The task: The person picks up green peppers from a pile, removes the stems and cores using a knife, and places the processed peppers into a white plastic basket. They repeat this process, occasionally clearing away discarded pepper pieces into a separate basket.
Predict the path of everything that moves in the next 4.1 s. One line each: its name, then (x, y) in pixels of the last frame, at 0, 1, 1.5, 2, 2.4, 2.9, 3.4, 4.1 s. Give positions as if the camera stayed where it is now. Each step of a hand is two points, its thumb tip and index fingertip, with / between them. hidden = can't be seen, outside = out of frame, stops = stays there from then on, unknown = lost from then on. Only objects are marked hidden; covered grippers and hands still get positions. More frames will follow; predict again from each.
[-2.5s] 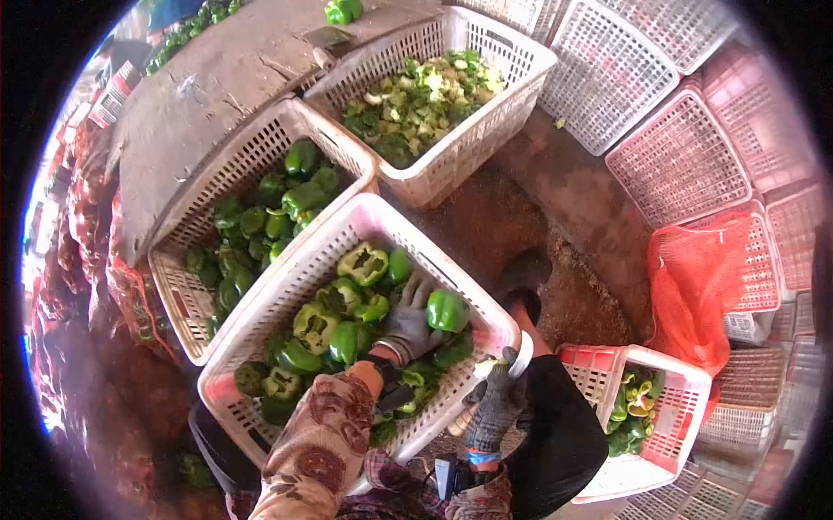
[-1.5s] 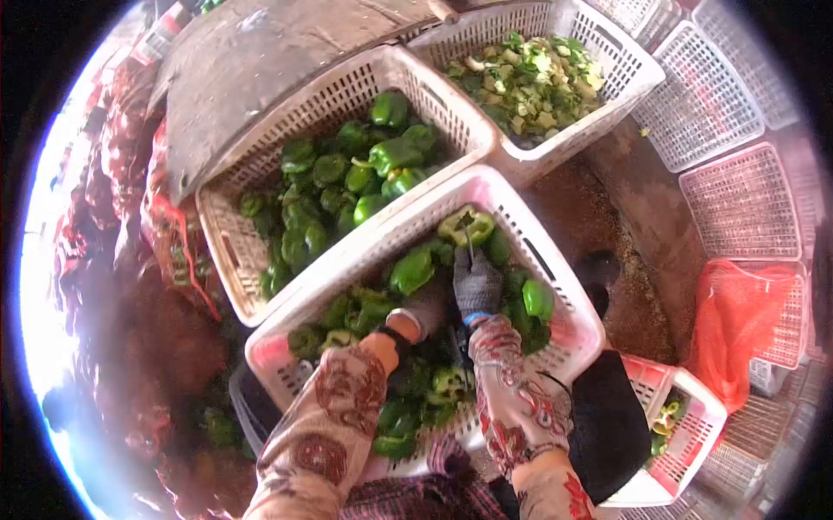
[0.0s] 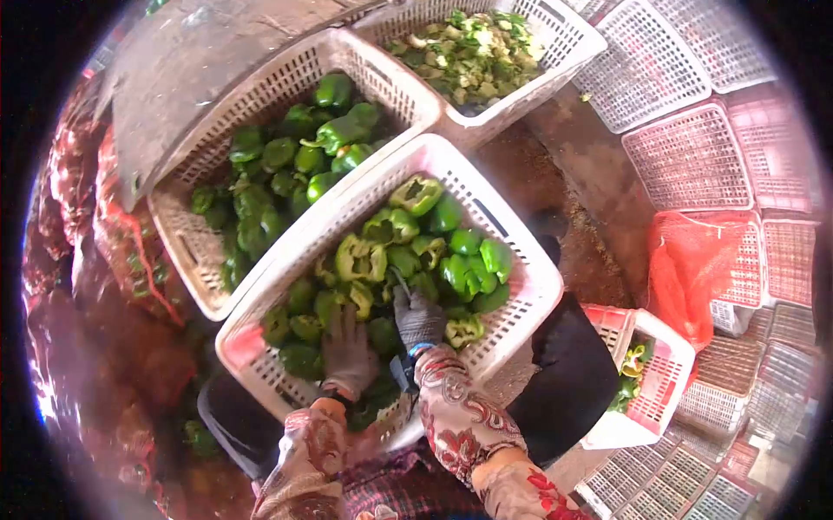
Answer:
curved knife with wooden handle: (401, 285) (457, 218) (403, 239) (441, 255) (472, 372) (431, 417) (295, 430) outside
green bell pepper: hidden hidden hidden hidden hidden (270, 466) (211, 499) outside
left hand: (372, 356)/(360, 327) (385, 289)/(390, 251) (329, 314)/(315, 287) (330, 374)/(321, 343) (189, 490)/(186, 482) (286, 454)/(275, 438) (226, 508)/(201, 484) outside
right hand: (396, 288)/(410, 299) (452, 222)/(462, 226) (394, 237)/(404, 226) (416, 260)/(408, 265) (432, 386)/(439, 372) (404, 422)/(423, 401) (316, 466)/(319, 424) outside

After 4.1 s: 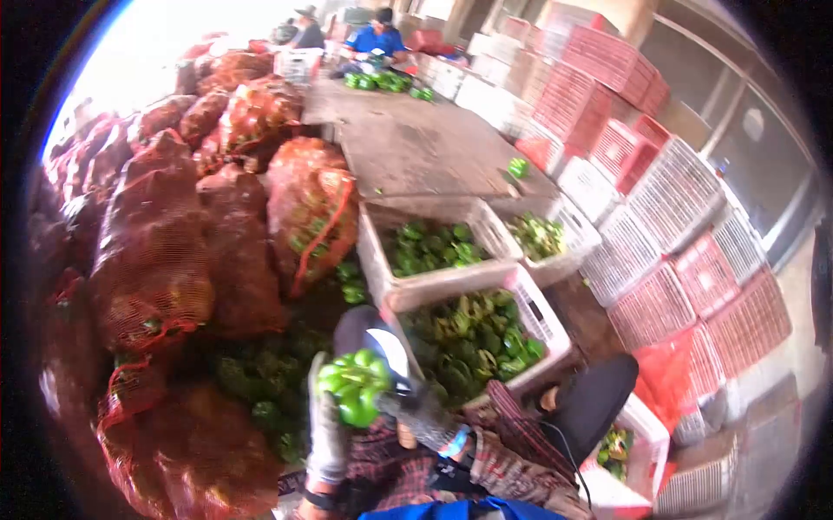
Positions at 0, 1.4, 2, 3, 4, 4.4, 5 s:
curved knife with wooden handle: (391, 356) (393, 314) (432, 316) (451, 325) (424, 332) (429, 331) (461, 340)
green bell pepper: (355, 385) (363, 320) (398, 317) (416, 331) (387, 341) (391, 341) (410, 345)
left hand: (320, 388)/(324, 355) (367, 300)/(350, 289) (394, 310)/(376, 287) (416, 316)/(408, 304) (375, 345)/(370, 317) (371, 336)/(371, 317) (386, 348)/(385, 319)
right hand: (370, 396)/(372, 362) (369, 335)/(392, 302) (401, 336)/(422, 311) (428, 339)/(448, 310) (394, 353)/(415, 314) (401, 351)/(420, 313) (463, 365)/(460, 358)

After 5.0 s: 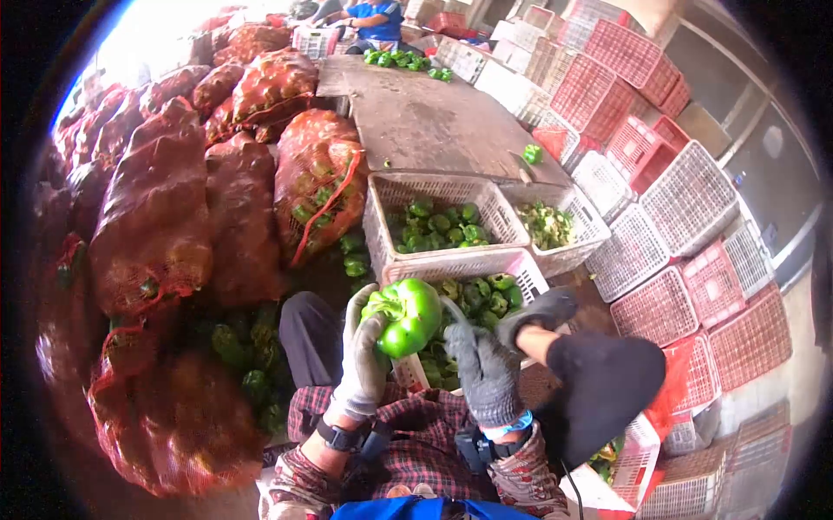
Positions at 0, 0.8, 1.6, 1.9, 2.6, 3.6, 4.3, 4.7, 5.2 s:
curved knife with wooden handle: (457, 316) (482, 329) (503, 363) (530, 326) (484, 345) hidden (488, 373) (602, 249) (585, 267)
green bell pepper: (402, 316) (445, 338) (479, 357) (499, 316) (480, 331) (502, 343) (502, 325) hidden hidden
left hand: (376, 318)/(380, 288) (436, 339)/(435, 300) (474, 350)/(481, 339) (479, 310)/(480, 306) (487, 333)/(471, 324) (513, 336)/(513, 323) (500, 321)/(493, 318) (467, 274)/(465, 259) (296, 343)/(288, 328)
right hand: (457, 343)/(455, 335) (460, 349)/(468, 321) (480, 374)/(480, 351) (515, 324)/(526, 309) (461, 353)/(471, 336) (491, 364)/(498, 343) (512, 339)/(501, 343) (560, 248)/(566, 253) (550, 268)/(559, 269)

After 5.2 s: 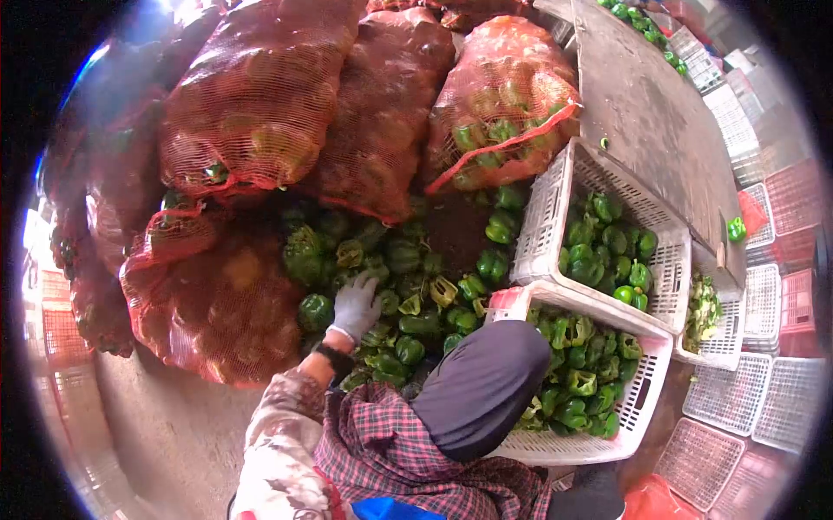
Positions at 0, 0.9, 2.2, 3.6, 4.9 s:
curved knife with wooden handle: (699, 439) (638, 461) (598, 472) (600, 451) (608, 459)
green bell pepper: (370, 274) (363, 296) (610, 458) (586, 460) (585, 465)
left hand: (376, 299)/(375, 275) (361, 297)/(369, 281) (604, 472)/(618, 430) (596, 457)/(597, 445) (570, 485)/(596, 447)
right hand: (677, 407)/(682, 408) (627, 465)/(618, 451) (584, 482)/(579, 476) (583, 478)/(593, 431) (600, 466)/(609, 439)

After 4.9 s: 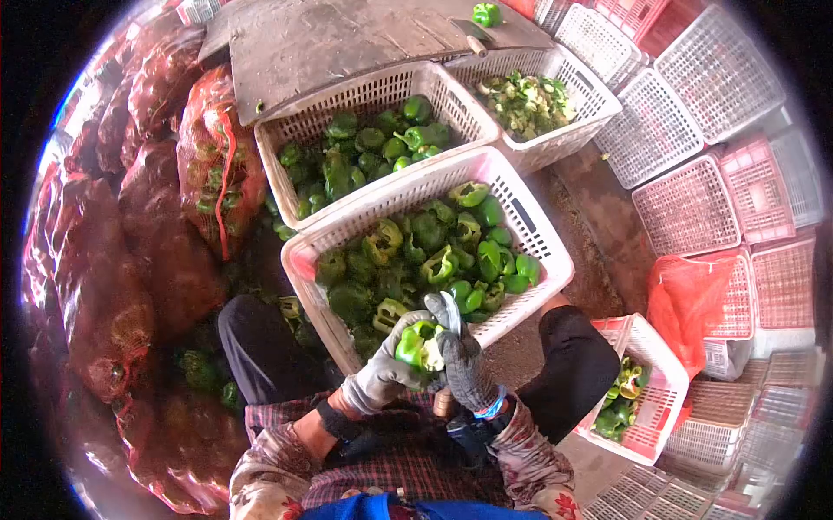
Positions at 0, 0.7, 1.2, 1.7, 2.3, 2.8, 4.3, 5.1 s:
curved knife with wooden handle: (452, 318) (579, 115) (463, 183) (326, 283) (405, 254) (427, 253) (450, 286) (554, 109)
green bell pepper: hidden (150, 402) (181, 370) (157, 398) (354, 325) (372, 310) (407, 277) (410, 274)
left hand: (422, 379)/(432, 318) (217, 353)/(216, 331) (206, 362)/(188, 374) (170, 392)/(161, 362) (390, 342)/(335, 254) (402, 318)/(384, 272) (427, 326)/(430, 304) (401, 319)/(408, 306)
right hand: (436, 335)/(438, 297) (504, 125)/(504, 124) (369, 361)/(378, 344) (326, 340)/(337, 309) (394, 289)/(403, 282) (408, 281)/(407, 276) (429, 297)/(420, 294) (516, 109)/(519, 116)

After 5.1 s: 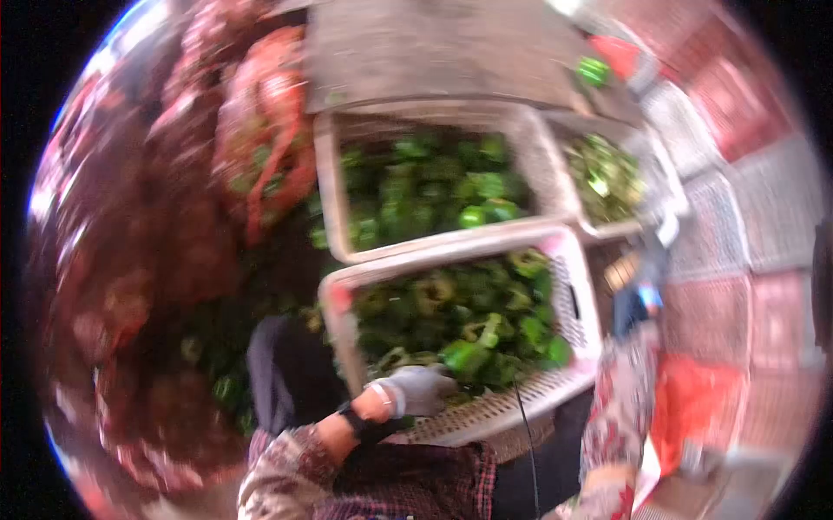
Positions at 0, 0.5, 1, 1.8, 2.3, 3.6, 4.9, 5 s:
curved knife with wooden handle: (657, 242) (480, 364) (444, 364) (373, 451) (442, 380) (505, 382) (569, 403) (565, 381)
green bell pepper: hidden (194, 396) (188, 384) (243, 456) (370, 470) (500, 418) (564, 397) (568, 385)
left hand: (444, 402)/(452, 388) (222, 347)/(216, 339) (208, 381)/(200, 366) (288, 426)/(263, 339) (405, 447)/(377, 366) (475, 441)/(497, 407) (481, 334)/(484, 319) (475, 329)/(478, 313)
right hand: (625, 227)/(621, 230) (473, 362)/(471, 355) (418, 373)/(421, 365) (369, 467)/(366, 445) (433, 395)/(413, 365) (494, 408)/(486, 393) (557, 394)/(562, 378) (536, 385)/(565, 368)

